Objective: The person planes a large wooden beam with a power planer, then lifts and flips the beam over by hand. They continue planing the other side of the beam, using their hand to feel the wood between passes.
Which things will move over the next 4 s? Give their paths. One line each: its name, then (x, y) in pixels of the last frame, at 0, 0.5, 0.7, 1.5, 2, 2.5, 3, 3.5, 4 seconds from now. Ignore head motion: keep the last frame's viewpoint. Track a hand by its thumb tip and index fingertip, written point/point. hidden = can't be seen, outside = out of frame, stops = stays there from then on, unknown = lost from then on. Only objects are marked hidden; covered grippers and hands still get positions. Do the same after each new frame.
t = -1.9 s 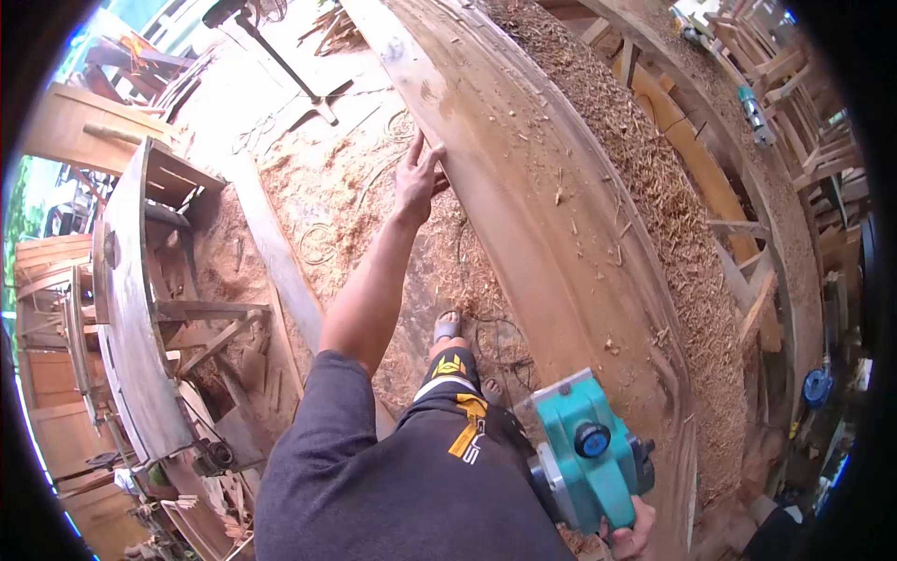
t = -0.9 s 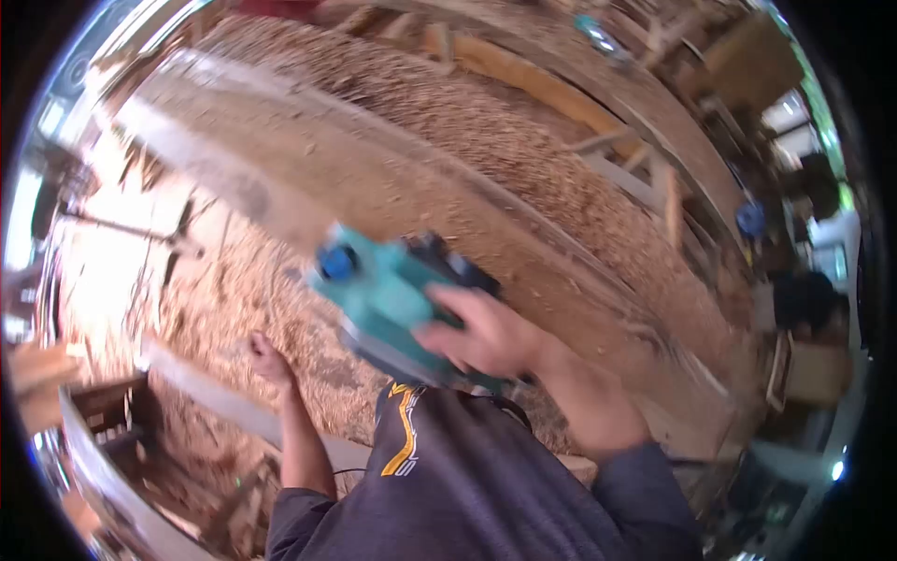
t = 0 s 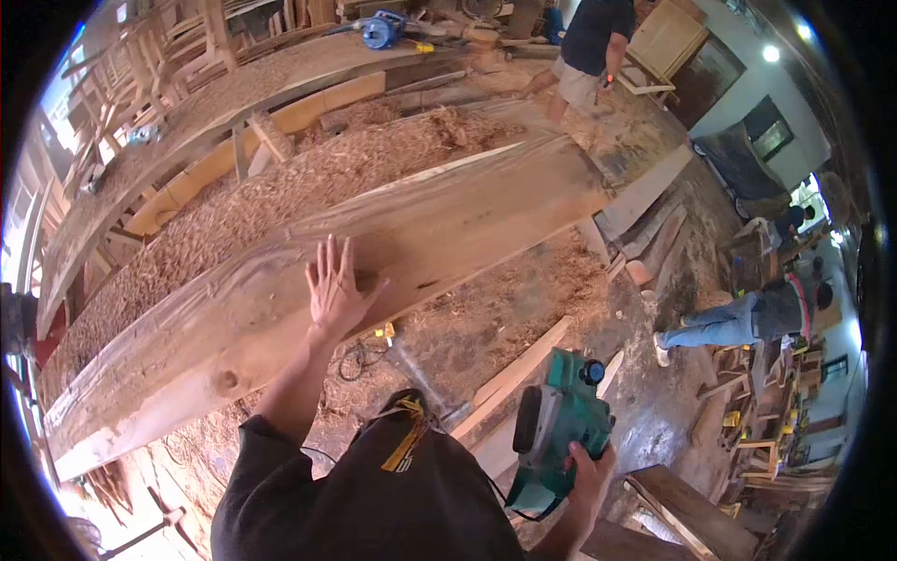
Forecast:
teal electric hand planer: (561, 432) (642, 292) (635, 216) (544, 103) (524, 110) stops
left hand: (383, 283)/(344, 239) (370, 273)/(349, 233) (355, 272)/(327, 235) (569, 218)/(553, 237) (635, 192)/(619, 198) (616, 225)/(607, 227) (586, 235)/(581, 239) (554, 255)/(543, 262) (556, 253)/(545, 261)
right hand: (575, 442)/(584, 430) (656, 309)/(667, 295) (656, 227)/(660, 209) (565, 91)/(558, 87) (546, 96)/(539, 76) (587, 156)/(568, 142) (590, 161)/(577, 145) stops

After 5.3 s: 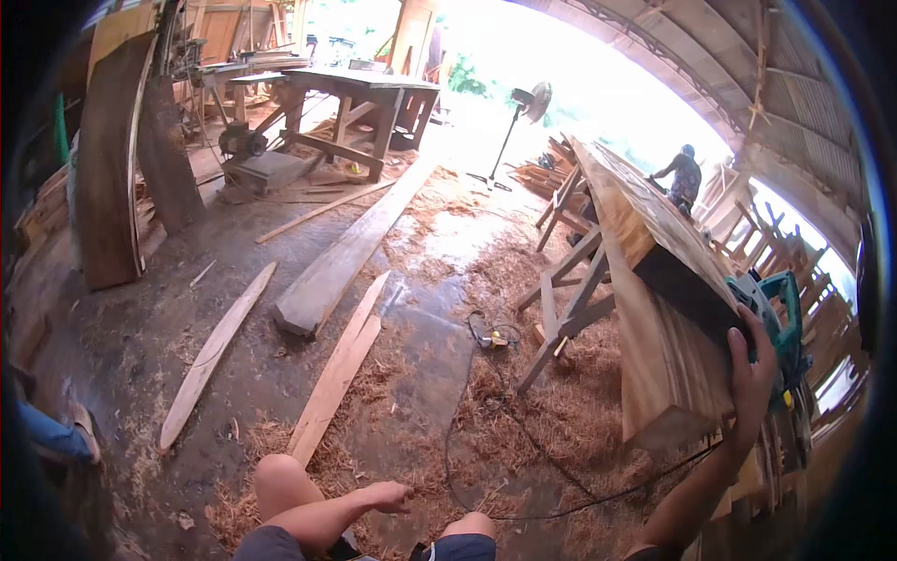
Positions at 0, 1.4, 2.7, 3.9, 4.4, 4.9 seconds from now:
teal electric hand planer: (774, 320) (774, 320) (774, 320) (774, 320) (763, 312) (817, 283)
large wooden beam: (631, 199) (619, 211) (597, 200) (624, 190) (617, 190) (616, 175)
left hand: (409, 513)/(410, 499) (672, 214)/(645, 225) (643, 205)/(624, 183) (634, 222)/(600, 194) (606, 216)/(571, 223) (602, 199)/(585, 218)

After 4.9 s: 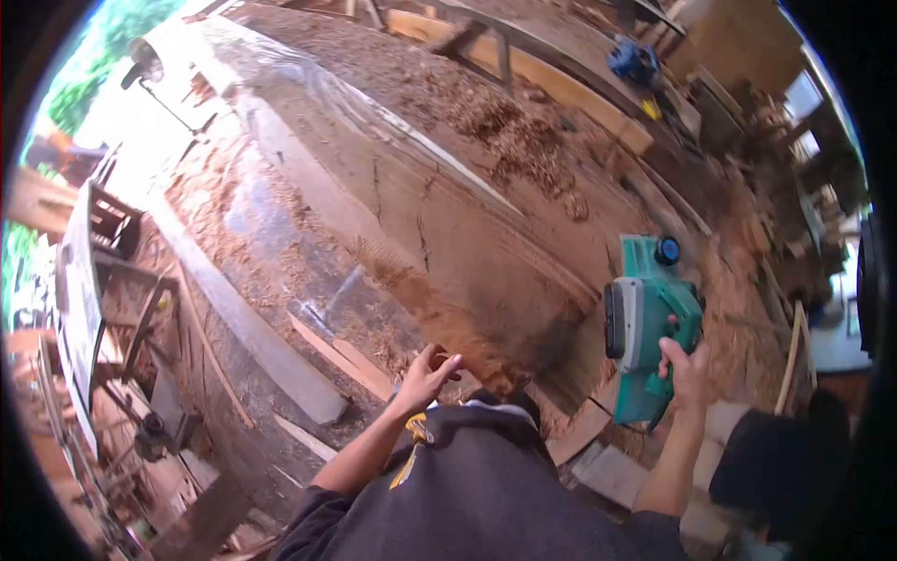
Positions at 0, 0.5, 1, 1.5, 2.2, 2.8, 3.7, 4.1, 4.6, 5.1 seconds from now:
teal electric hand planer: (652, 323) (528, 403) (507, 372) (484, 265) (475, 289) (471, 371) (476, 305) (476, 312) (498, 248) (494, 411)
left hand: (457, 356)/(454, 357) (513, 364)/(527, 326) (524, 316)/(521, 289) (439, 146)/(439, 135) stops
right hand: (665, 339)/(672, 321) (526, 455)/(539, 438) (498, 401)/(514, 396) (492, 238)/(504, 238) (470, 321)/(500, 308) (438, 442)/(482, 414) (468, 345)/(513, 318) (473, 354)/(511, 327) (506, 258)/(531, 242) (476, 489)/(503, 464)

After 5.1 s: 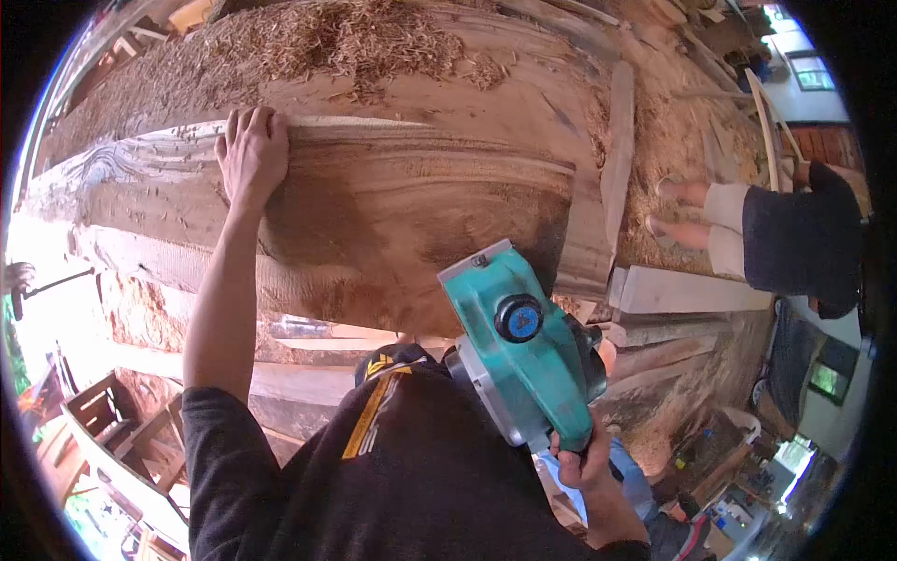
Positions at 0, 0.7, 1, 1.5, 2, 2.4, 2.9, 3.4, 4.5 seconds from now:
teal electric hand planer: (526, 351) (507, 326) (503, 313) (469, 291) (382, 219) (474, 339) (382, 189) (464, 312) (458, 224)
right hand: (557, 452)/(567, 407) (542, 417)/(560, 366) (538, 413)/(553, 364) (508, 384)/(526, 325) (403, 239)/(431, 168) (501, 443)/(521, 389) (398, 197)/(425, 148) (498, 417)/(516, 358) (500, 284)/(513, 230)

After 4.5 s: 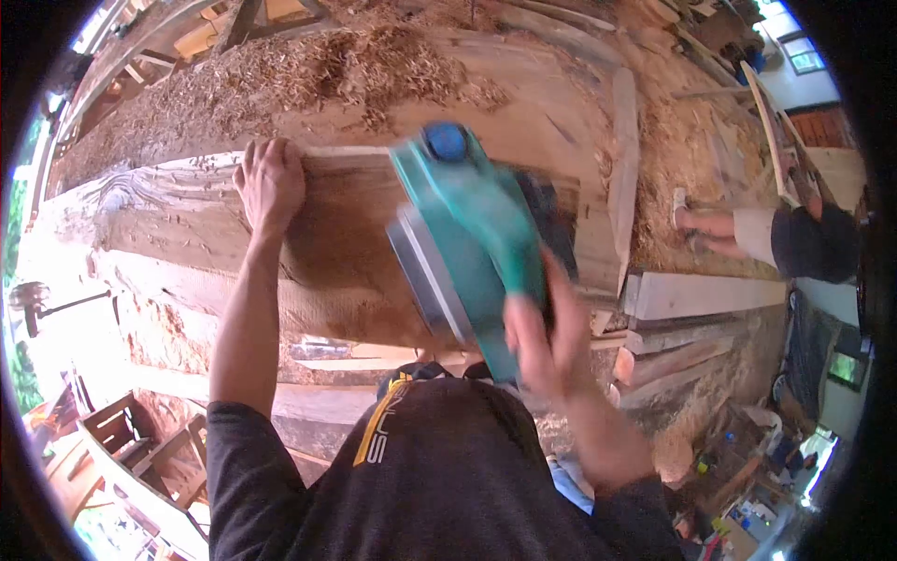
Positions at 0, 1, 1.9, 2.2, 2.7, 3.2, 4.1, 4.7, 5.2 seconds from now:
teal electric hand planer: (469, 245) (495, 247) (496, 241) (468, 243) (437, 285) (474, 343) (491, 319) (567, 332) (570, 350)
left hand: (289, 145)/(283, 144) (291, 145)/(282, 141) (293, 145)/(285, 142) (292, 146)/(287, 144) (290, 146)/(284, 143) (288, 144)/(284, 142) (289, 144)/(282, 141) (416, 147)/(402, 141) (415, 149)/(399, 142)
right hand: (510, 299)/(521, 249) (524, 297)/(537, 246) (496, 279)/(515, 250) (498, 238)/(486, 248) (454, 346)/(468, 321) (499, 426)/(501, 393) (515, 388)/(515, 362) (571, 386)/(585, 363) (586, 403)/(580, 383)

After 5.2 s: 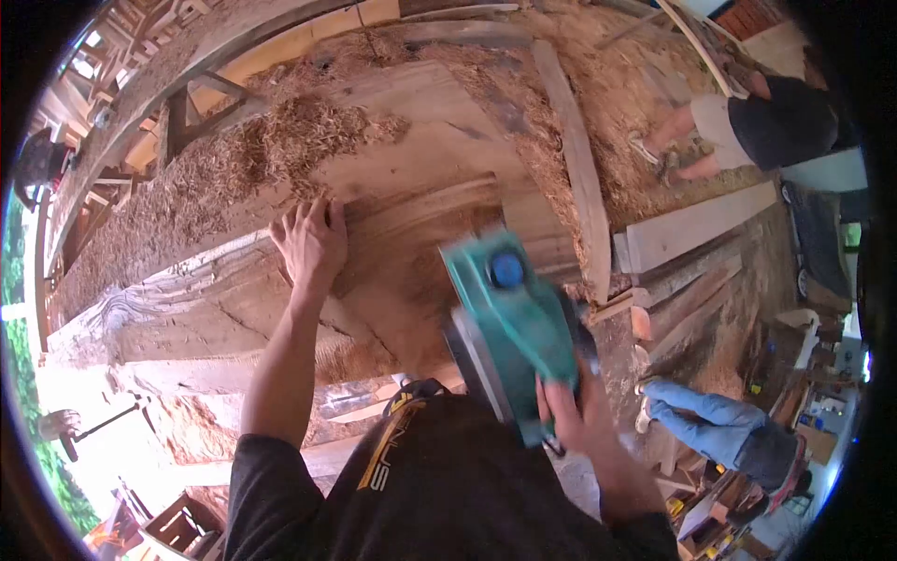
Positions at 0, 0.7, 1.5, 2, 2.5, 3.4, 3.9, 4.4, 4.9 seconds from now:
teal electric hand planer: (516, 334) (496, 289) (483, 246) (508, 314) (486, 231) (493, 228) (527, 354) (500, 231) (525, 345)
right hand: (545, 379)/(540, 361) (514, 313)/(514, 304) (484, 233)/(485, 238) (520, 372)/(526, 354) (480, 229)/(491, 222) (479, 207)/(494, 223) (538, 428)/(539, 403) (507, 224)/(502, 240) (530, 416)/(541, 389)

